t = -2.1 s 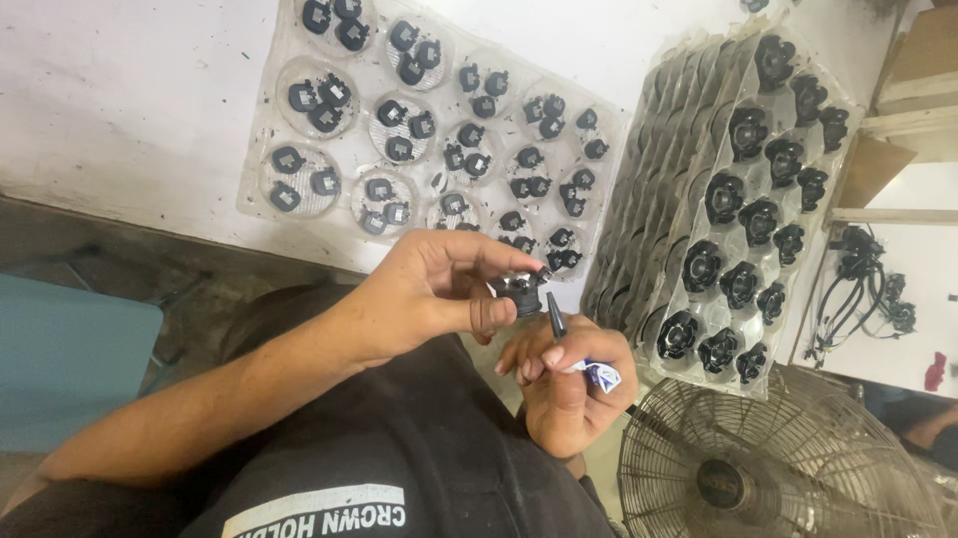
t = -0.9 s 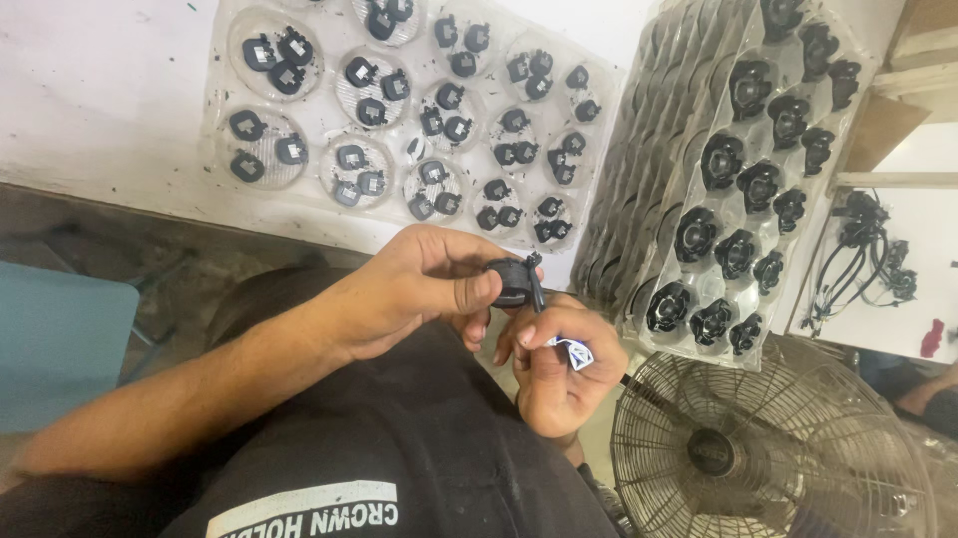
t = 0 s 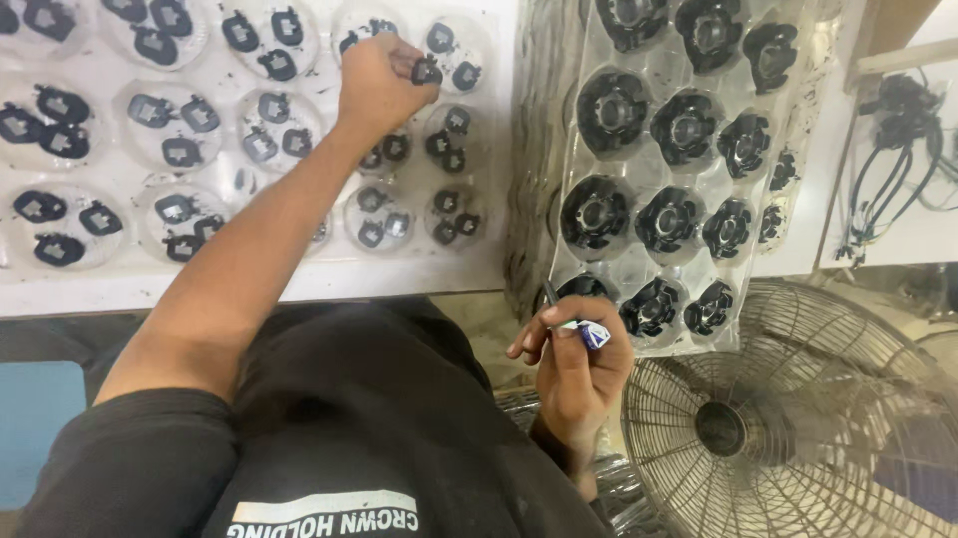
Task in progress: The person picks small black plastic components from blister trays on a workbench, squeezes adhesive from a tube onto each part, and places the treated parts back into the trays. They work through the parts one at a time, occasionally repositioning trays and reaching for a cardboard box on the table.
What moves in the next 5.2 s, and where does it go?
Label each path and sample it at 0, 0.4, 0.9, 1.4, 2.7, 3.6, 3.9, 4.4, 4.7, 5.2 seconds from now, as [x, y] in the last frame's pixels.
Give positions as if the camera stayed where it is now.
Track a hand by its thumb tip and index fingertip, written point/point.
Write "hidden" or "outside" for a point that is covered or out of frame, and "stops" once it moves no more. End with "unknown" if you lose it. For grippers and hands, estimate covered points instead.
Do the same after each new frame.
small black plastic component: [425, 70] [462, 49] hidden hidden [99, 358] [48, 461] [51, 463] [81, 449] [85, 442] [69, 359]
crumpled adhesive tube: [578, 329] [600, 311] [603, 306] [576, 288] [237, 381] [144, 514] [117, 530] [138, 514] [150, 509] [177, 470]
left hand: [439, 83]/[418, 58] [493, 53]/[458, 36] unknown
right hand: [567, 325]/[555, 317] [588, 309]/[575, 303] [594, 306]/[578, 293] [597, 288]/[564, 244] [232, 393]/[266, 355] [121, 512]/[128, 486] [87, 527]/[98, 519] [118, 502]/[106, 511] [134, 499]/[118, 512] [169, 473]/[152, 448]

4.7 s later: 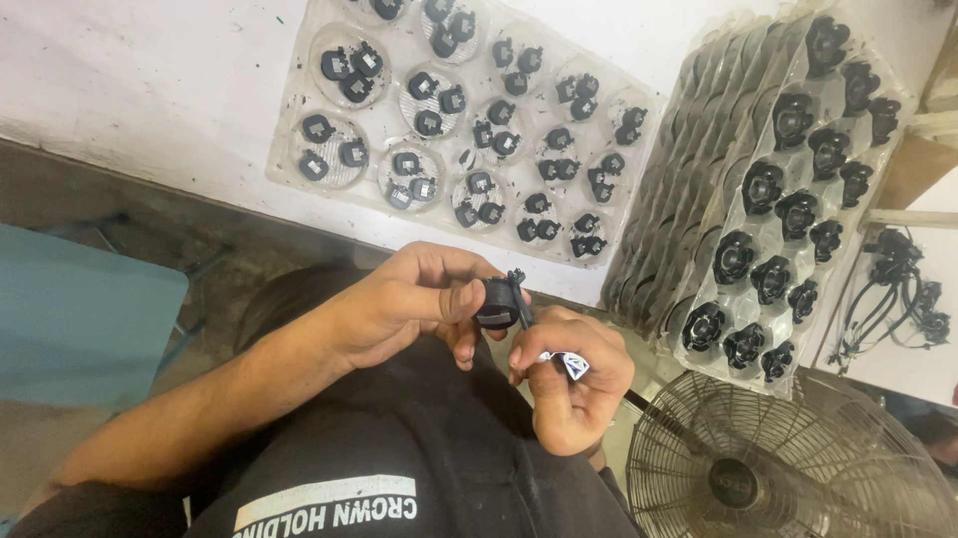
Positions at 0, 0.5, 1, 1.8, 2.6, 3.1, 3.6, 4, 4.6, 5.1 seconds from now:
small black plastic component: [498, 300] [479, 242] [497, 266] [497, 255] [515, 248] [544, 152] [615, 117] [613, 115] [616, 106] [616, 106]
crumpled adhesive tube: [554, 356] [572, 334] [556, 355] [552, 351] [561, 331] [729, 337] [738, 344] [753, 323] [644, 239] [301, 200]
left hand: [473, 287]/[510, 304] [483, 273]/[491, 208] [476, 287]/[518, 223] [484, 285]/[516, 217] [514, 277]/[532, 216] [546, 175]/[550, 139] [615, 127]/[620, 108] [613, 126]/[619, 93] [331, 140]/[316, 117] [197, 277]/[173, 252]
right hand: [534, 348]/[523, 354] [567, 335]/[546, 317] [543, 357]/[518, 357] [536, 346]/[518, 354] [552, 327]/[530, 334] [728, 342]/[708, 328] [740, 354]/[726, 330] [758, 336]/[745, 307] [664, 248]/[638, 214] [313, 186]/[284, 168]

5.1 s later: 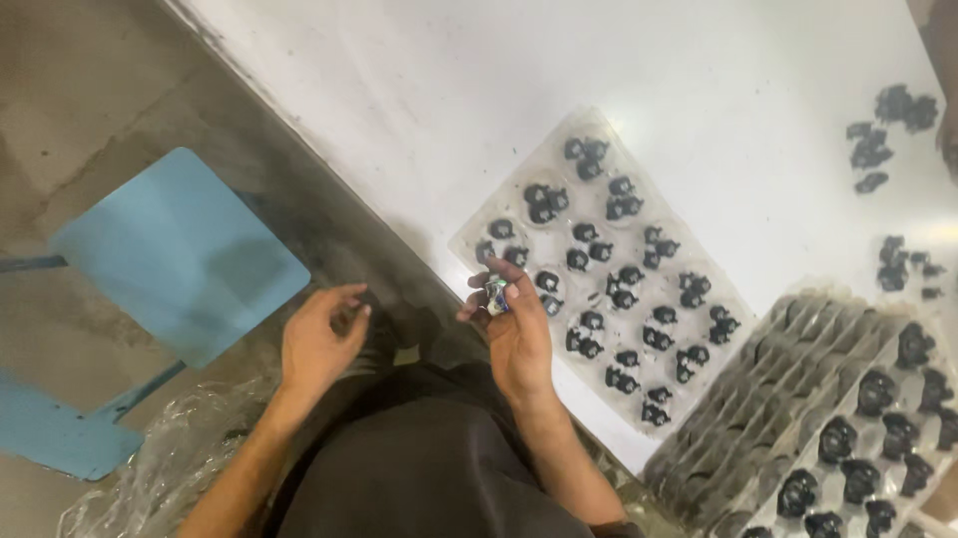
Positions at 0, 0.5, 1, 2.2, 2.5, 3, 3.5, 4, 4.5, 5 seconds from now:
crumpled adhesive tube: [497, 293] [406, 195] [248, 20] outside outside outside hidden hidden hidden hidden
left hand: [372, 304]/[368, 279] [408, 210]/[391, 176] [270, 20]/outside outside outside outside outside outside outside outside
right hand: [517, 289]/[493, 263] [434, 200]/[407, 168] [401, 70]/[404, 55] outside outside outside outside outside outside outside

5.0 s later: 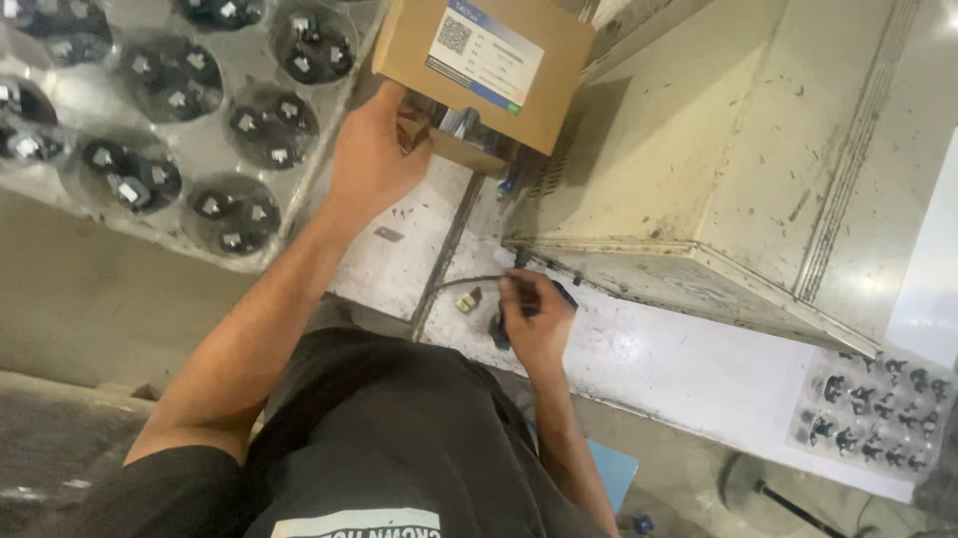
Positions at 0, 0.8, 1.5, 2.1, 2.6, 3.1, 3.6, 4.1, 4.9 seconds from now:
labelled cardboard box: [479, 75] [510, 33] [474, 74] [474, 74] [474, 74] [474, 74] hidden hidden hidden
full white and blue adhesive tube: hidden [432, 75] [439, 214] [406, 245] [318, 283] [272, 311] [295, 310] [294, 322] [293, 321]
small cutter blade: [469, 300] [469, 300] [469, 300] [469, 300] [469, 300] [469, 300] [477, 320] [404, 306] [398, 305]
left hand: [425, 136]/[418, 94] [448, 93]/[468, 2] [415, 235]/[430, 208] [401, 278]/[404, 264] [291, 326]/[272, 257] [293, 309]/[294, 300] [383, 302]/[385, 289] [375, 307]/[375, 297] [372, 304]/[373, 301]
right hand: [507, 280]/[514, 272] [486, 102]/[502, 94] [503, 215]/[514, 191] [393, 254]/[412, 236] [313, 298]/[323, 279] [391, 303]/[404, 288] [465, 308]/[481, 308] [406, 311]/[409, 299] [400, 309]/[398, 293]

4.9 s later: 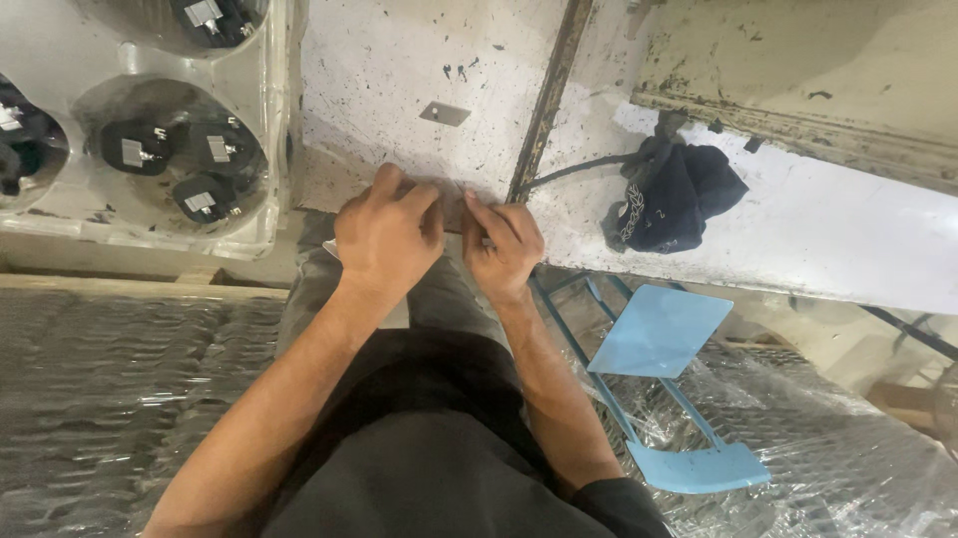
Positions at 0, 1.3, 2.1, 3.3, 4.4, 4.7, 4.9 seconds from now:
full white and blue adhesive tube: [332, 248] [333, 249] [332, 248] [335, 247] [55, 449] outside outside
small cutter blade: [469, 203] [462, 197] [463, 197] [458, 200] [479, 80] stops
left hand: [431, 203]/[431, 199] [432, 203]/[434, 196] [433, 204]/[436, 193] [435, 206]/[438, 189] outside outside outside
right hand: [471, 203]/[467, 188] [470, 204]/[467, 188] [472, 206]/[468, 189] [467, 212]/[463, 185] [166, 417]/[127, 353] outside outside

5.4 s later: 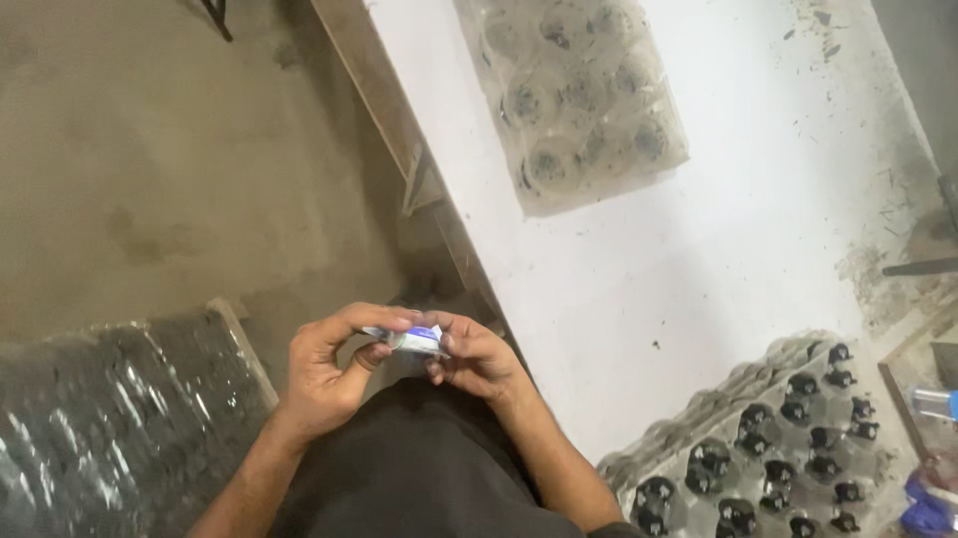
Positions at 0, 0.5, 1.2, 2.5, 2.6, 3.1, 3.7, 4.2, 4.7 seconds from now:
full white and blue adhesive tube: [413, 339] [561, 156] [557, 49] outside outside outside outside outside outside
stained, nearly empty blister tray: [569, 90] [569, 90] [555, 103] outside stops
left hand: [388, 342]/[403, 324] [464, 33]/[465, 1] outside outside outside outside outside outside outside
right hand: [449, 336]/[419, 324] [570, 171]/[563, 153] [551, 65]/[556, 62] outside outside outside outside outside outside

